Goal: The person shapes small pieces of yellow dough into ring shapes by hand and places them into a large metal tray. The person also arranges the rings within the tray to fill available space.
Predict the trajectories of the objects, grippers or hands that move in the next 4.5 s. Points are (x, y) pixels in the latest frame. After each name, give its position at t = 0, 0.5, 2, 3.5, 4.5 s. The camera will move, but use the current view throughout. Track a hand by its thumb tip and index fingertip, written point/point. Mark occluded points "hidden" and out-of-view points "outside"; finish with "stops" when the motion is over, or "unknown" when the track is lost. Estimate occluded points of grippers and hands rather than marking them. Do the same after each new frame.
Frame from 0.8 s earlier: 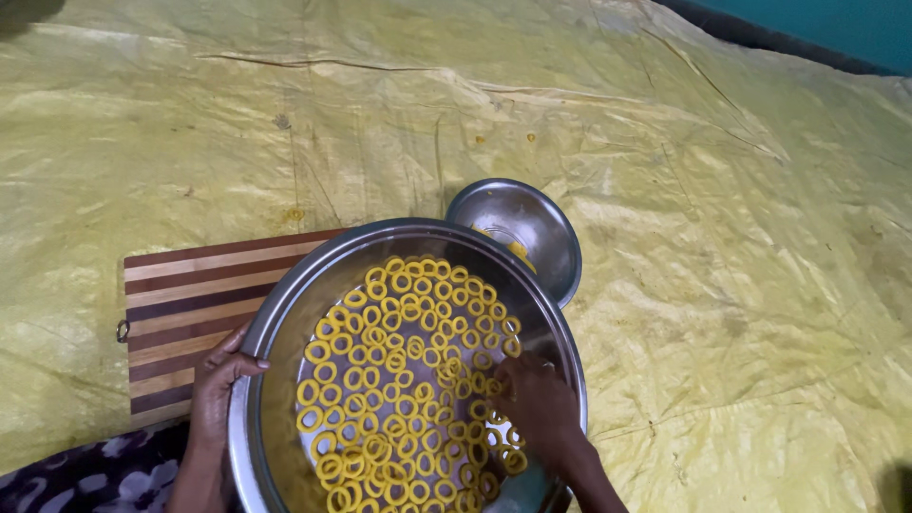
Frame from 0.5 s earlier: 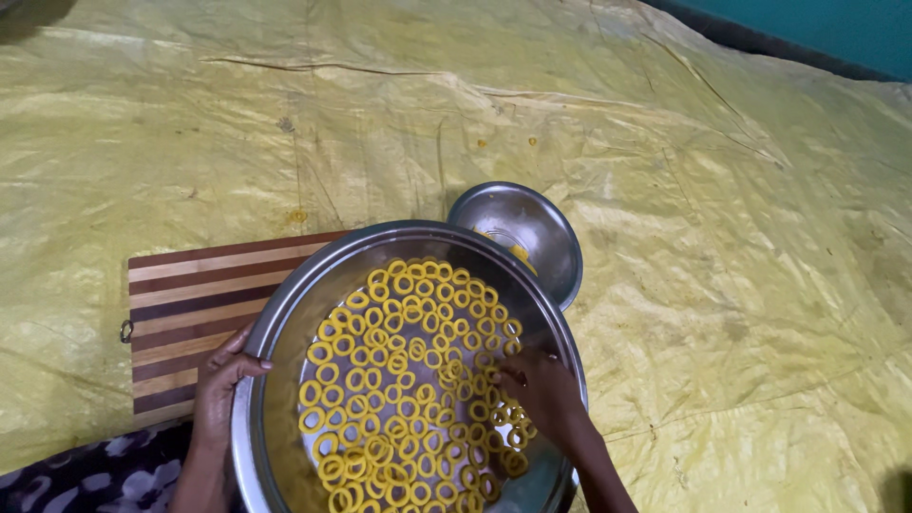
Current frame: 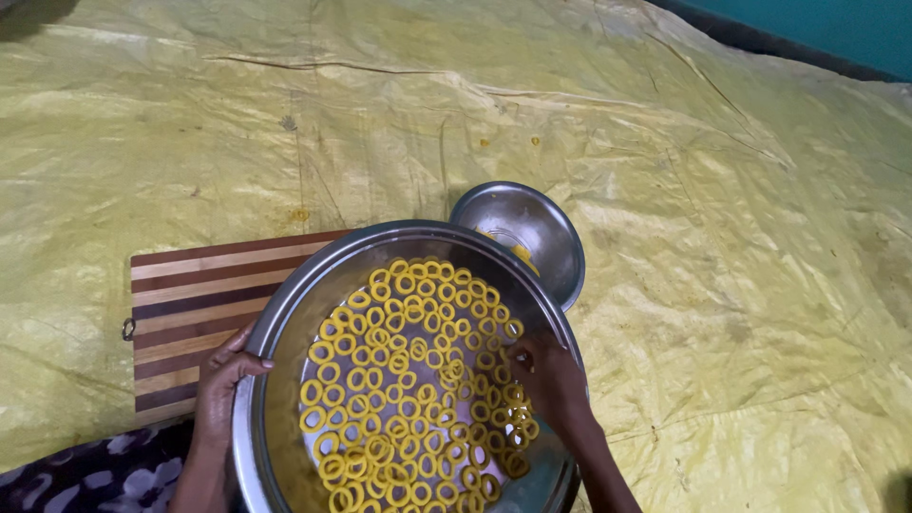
large round steel tray: (410, 386) (410, 387) (410, 389) (394, 440) outside
left hand: (256, 365)/(269, 349) (255, 367)/(269, 339) (257, 367)/(271, 343) (207, 379)/(229, 364) (56, 471)/(142, 402)
right hand: (509, 361)/(512, 354) (520, 327)/(522, 321) (515, 368)/(519, 350) (561, 497)/(569, 472) outside

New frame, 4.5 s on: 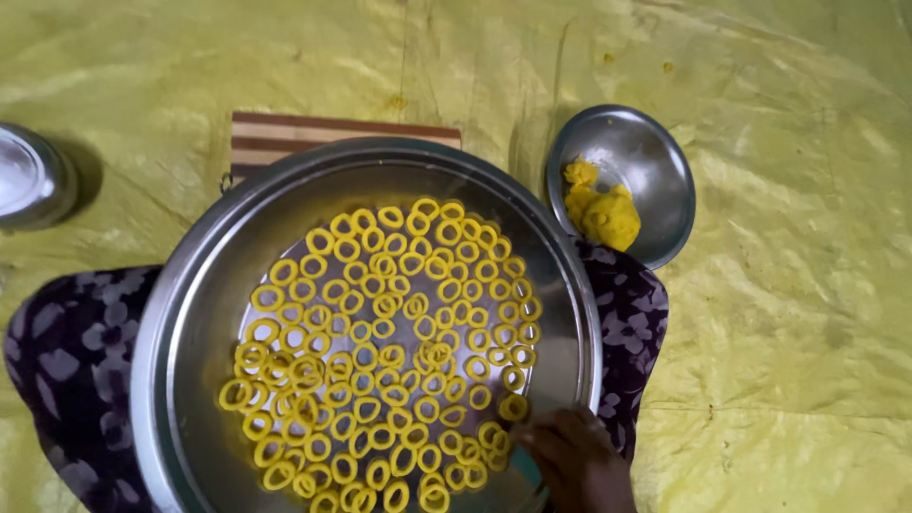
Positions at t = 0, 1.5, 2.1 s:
large round steel tray: (366, 349) (389, 340) (389, 341)
left hand: (143, 204)/(218, 181) (422, 174)/(416, 161) (428, 174)/(421, 167)
right hand: (533, 447)/(529, 432) (498, 438)/(500, 413) (501, 437)/(488, 416)

